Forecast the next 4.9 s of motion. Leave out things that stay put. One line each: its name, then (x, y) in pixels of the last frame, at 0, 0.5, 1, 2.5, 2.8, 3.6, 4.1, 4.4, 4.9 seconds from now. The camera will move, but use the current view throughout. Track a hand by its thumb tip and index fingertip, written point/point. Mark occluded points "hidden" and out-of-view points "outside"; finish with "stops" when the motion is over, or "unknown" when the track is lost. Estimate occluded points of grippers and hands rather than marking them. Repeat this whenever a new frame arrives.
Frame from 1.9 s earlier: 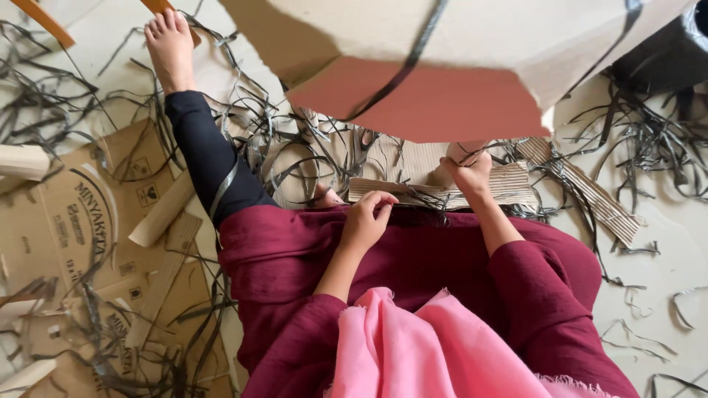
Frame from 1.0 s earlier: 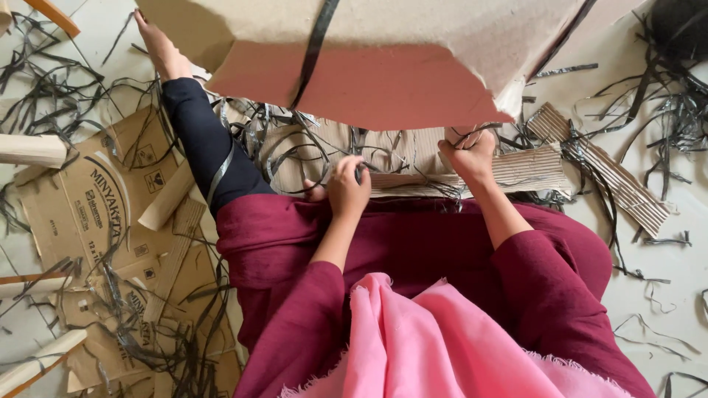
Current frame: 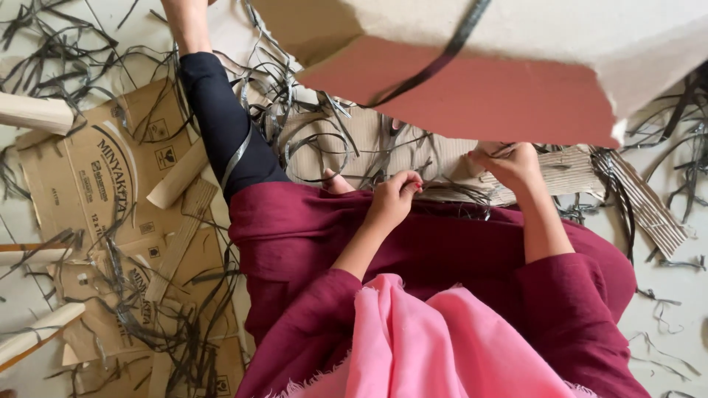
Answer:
wooden chair wrapped in cardboard: (465, 61) (469, 50) (469, 50) (469, 50) (469, 50) (376, 51) (321, 36) (280, 32) (273, 26)
scissors with dark handles: hidden hidden hidden (433, 184) (493, 216) (501, 143) (472, 143) (447, 154) hidden
left hand: (422, 184)/(422, 183) (450, 192)/(455, 191) (491, 182)/(499, 171) (417, 221)/(437, 211) (442, 213)/(458, 202) (446, 151)/(390, 138) (379, 161)/(348, 137) (339, 173)/(310, 137) (332, 153)/(302, 119)
right hand: (477, 154)/(487, 144) (470, 200)/(485, 166) (489, 187)/(499, 193) (425, 191)/(444, 173) (499, 244)/(476, 216) (502, 142)/(510, 143) (469, 146)/(479, 146) (442, 155)/(447, 157) (473, 76)/(499, 63)

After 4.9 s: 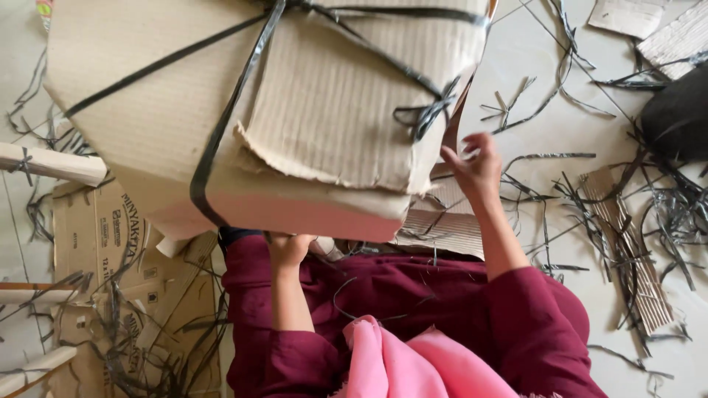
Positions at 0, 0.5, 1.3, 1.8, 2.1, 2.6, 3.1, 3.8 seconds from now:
wooden chair wrapped in cardboard: (271, 111) (272, 101) (402, 77) (405, 71) (404, 112) (381, 143) (392, 115) (380, 145)
torn corrugated cardboard strip: (434, 232) (434, 232) (434, 232) (434, 232) (434, 232) (434, 232) (424, 226) (399, 230)
black plastic raffia string: hidden hidden hidden hidden hidden hidden (431, 201) (410, 266)
left hand: (320, 208)/(296, 178) (296, 175)/(266, 148) (339, 134)/(304, 108) (331, 140)/(284, 130) (318, 139)/(268, 133) (413, 224)/(424, 206) (420, 215)/(428, 212) (406, 282)/(415, 277)
right hand: (445, 148)/(467, 138) (428, 151)/(440, 135) (519, 182)/(540, 172) (488, 158)/(516, 168) (483, 169)/(500, 185) (460, 184)/(481, 197) (468, 168)/(491, 181) (467, 179)/(489, 190)

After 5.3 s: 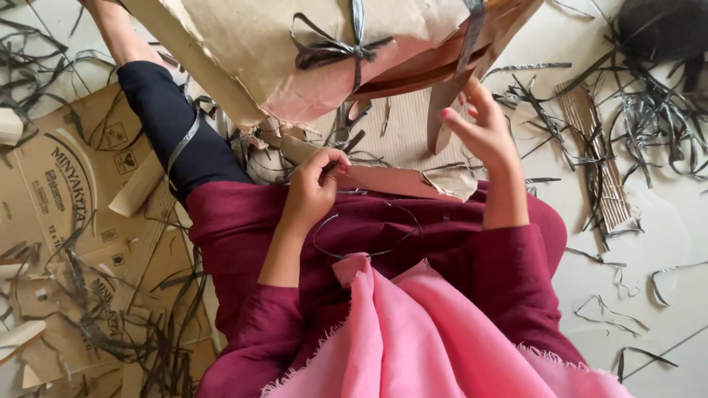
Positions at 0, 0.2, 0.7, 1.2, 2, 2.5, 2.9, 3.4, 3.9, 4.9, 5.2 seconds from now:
wooden chair wrapped in cardboard: (332, 50) (323, 14) stops
torn corrugated cardboard strip: (393, 179) (411, 160) (451, 145) (488, 116) (456, 111) (461, 137) (471, 110) (484, 103) (477, 99) (476, 72) (482, 74)
black plastic raffia string: (335, 160) (339, 149) (374, 151) (384, 145) hidden hidden hidden (419, 107) (433, 130) (416, 118) (416, 124)
left hand: (347, 164)/(349, 166) (343, 159)/(345, 160) (388, 161)/(387, 147) (384, 144)/(385, 142) (422, 164)/(408, 132) (461, 141)/(455, 147) (467, 125)/(461, 120) (428, 120)/(449, 112) (464, 123)/(458, 120) (445, 116)/(434, 112) (441, 111)/(428, 122)
right hand: (438, 113)/(461, 74) (492, 146)/(483, 87) (464, 143)/(472, 130) (522, 107)/(535, 99) (517, 93)/(514, 97) (464, 164)/(457, 141) (467, 135)/(477, 117) (455, 121)/(455, 113) (467, 121)/(476, 113) (510, 62)/(571, 7) (500, 69)/(513, 72)

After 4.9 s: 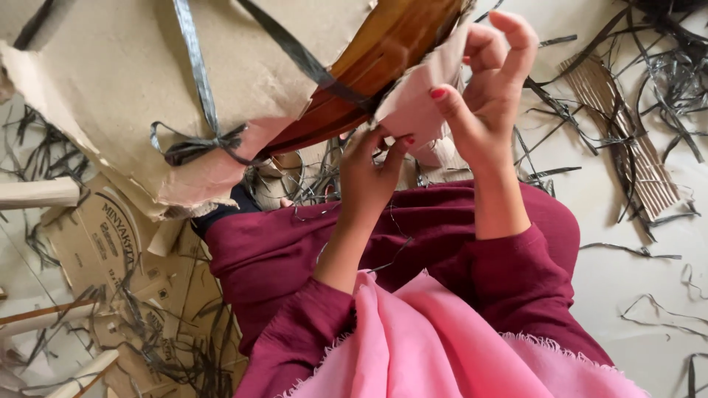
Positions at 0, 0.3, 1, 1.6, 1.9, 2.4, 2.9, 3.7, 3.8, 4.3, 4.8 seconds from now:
torn corrugated cardboard strip: (423, 94) (427, 96) (428, 118) (424, 97) (416, 102) (424, 120) (427, 108) (426, 107) (430, 107) (426, 113) (426, 114)
black plastic raffia string: (378, 146) (368, 158) (361, 133) (363, 140) (364, 143) (367, 150) (408, 158) (484, 58) (467, 71) (480, 71) (547, 60)
left hand: (406, 140)/(397, 136) (393, 140)/(380, 154) (390, 147)/(400, 135) (383, 116)/(366, 109) (383, 114)/(370, 108) (394, 174)/(417, 163) (394, 180)/(418, 125) (426, 145)/(391, 131) (419, 131)/(375, 110) (398, 135)/(381, 143) (400, 140)/(384, 143)
right hand: (439, 88)/(494, 18) (441, 90)/(453, 92) (454, 101)/(462, 97) (435, 70)/(456, 47) (433, 81)/(432, 56) (440, 94)/(465, 101) (420, 164)/(414, 160) (521, 66)/(534, 70) (489, 69)/(503, 80) (514, 63)/(513, 62) (508, 65)/(509, 65)

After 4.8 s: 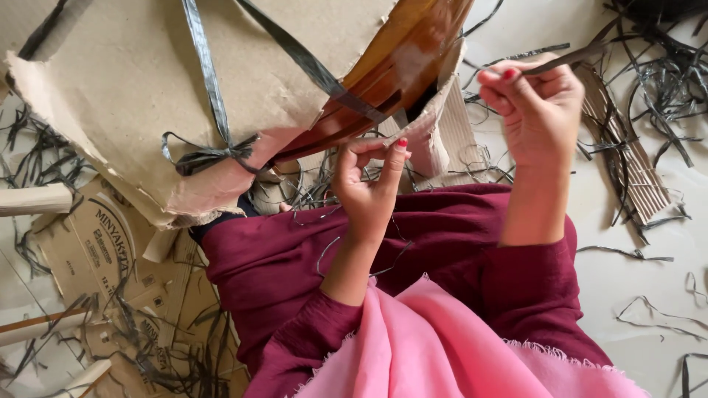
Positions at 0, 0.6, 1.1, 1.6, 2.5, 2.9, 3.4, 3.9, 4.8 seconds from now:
torn corrugated cardboard strip: (426, 119) (427, 133) (427, 128) (427, 128) (414, 126) (414, 109) stops
black plastic raffia string: (542, 66) (481, 73) (471, 57) (478, 41) (486, 78) (369, 183) (387, 187) (448, 123) (420, 148)
left hand: (400, 145)/(384, 148) (371, 147)/(358, 135) (342, 91)/(366, 70) (344, 109)/(355, 97) (344, 166)/(353, 157) (392, 158)/(405, 139) (411, 156)/(417, 137) (420, 133)/(427, 118) (418, 134)/(433, 126)
right hand: (504, 71)/(506, 71) (440, 71)/(441, 83) (441, 66)/(423, 66) (429, 72)/(424, 81) (459, 68)/(440, 74) (472, 81)/(450, 66) (446, 138)/(428, 131) (448, 151)/(433, 159) (429, 121)/(430, 129)

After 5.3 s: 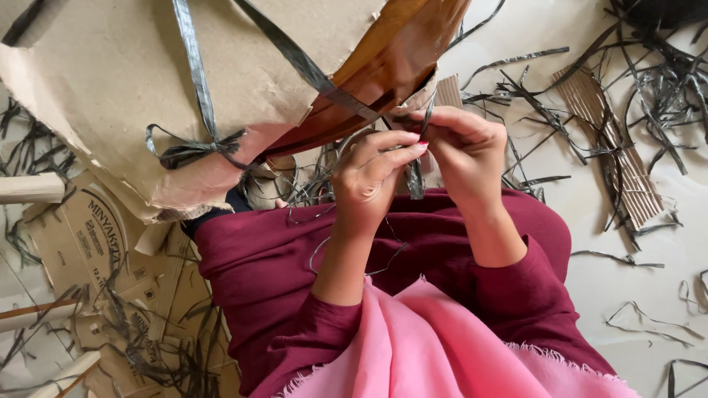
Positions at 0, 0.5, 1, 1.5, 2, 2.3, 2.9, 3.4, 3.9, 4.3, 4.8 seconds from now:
black plastic raffia string: (424, 127) (433, 129) (421, 133) (397, 130) (400, 124) (400, 123) (412, 117) (408, 114) (410, 116) (399, 119) (407, 122)
left hand: (417, 146)/(427, 148) (411, 145)/(415, 155) (406, 142)/(412, 147) (393, 134)/(386, 131) (399, 127)/(385, 124) (392, 129)/(376, 119) (391, 129)/(366, 110) (397, 121)/(384, 113) (411, 129)/(405, 124) (388, 137)/(405, 124) (401, 128)/(372, 104)
right hand: (424, 131)/(417, 116) (405, 137)/(423, 136) (429, 125)/(417, 140) (439, 144)/(421, 151) (420, 133)/(435, 126) (414, 146)/(420, 155) (426, 119)/(436, 141) (423, 116)/(427, 134) (428, 149)/(435, 163) (405, 147)/(404, 143) (426, 124)/(414, 135)

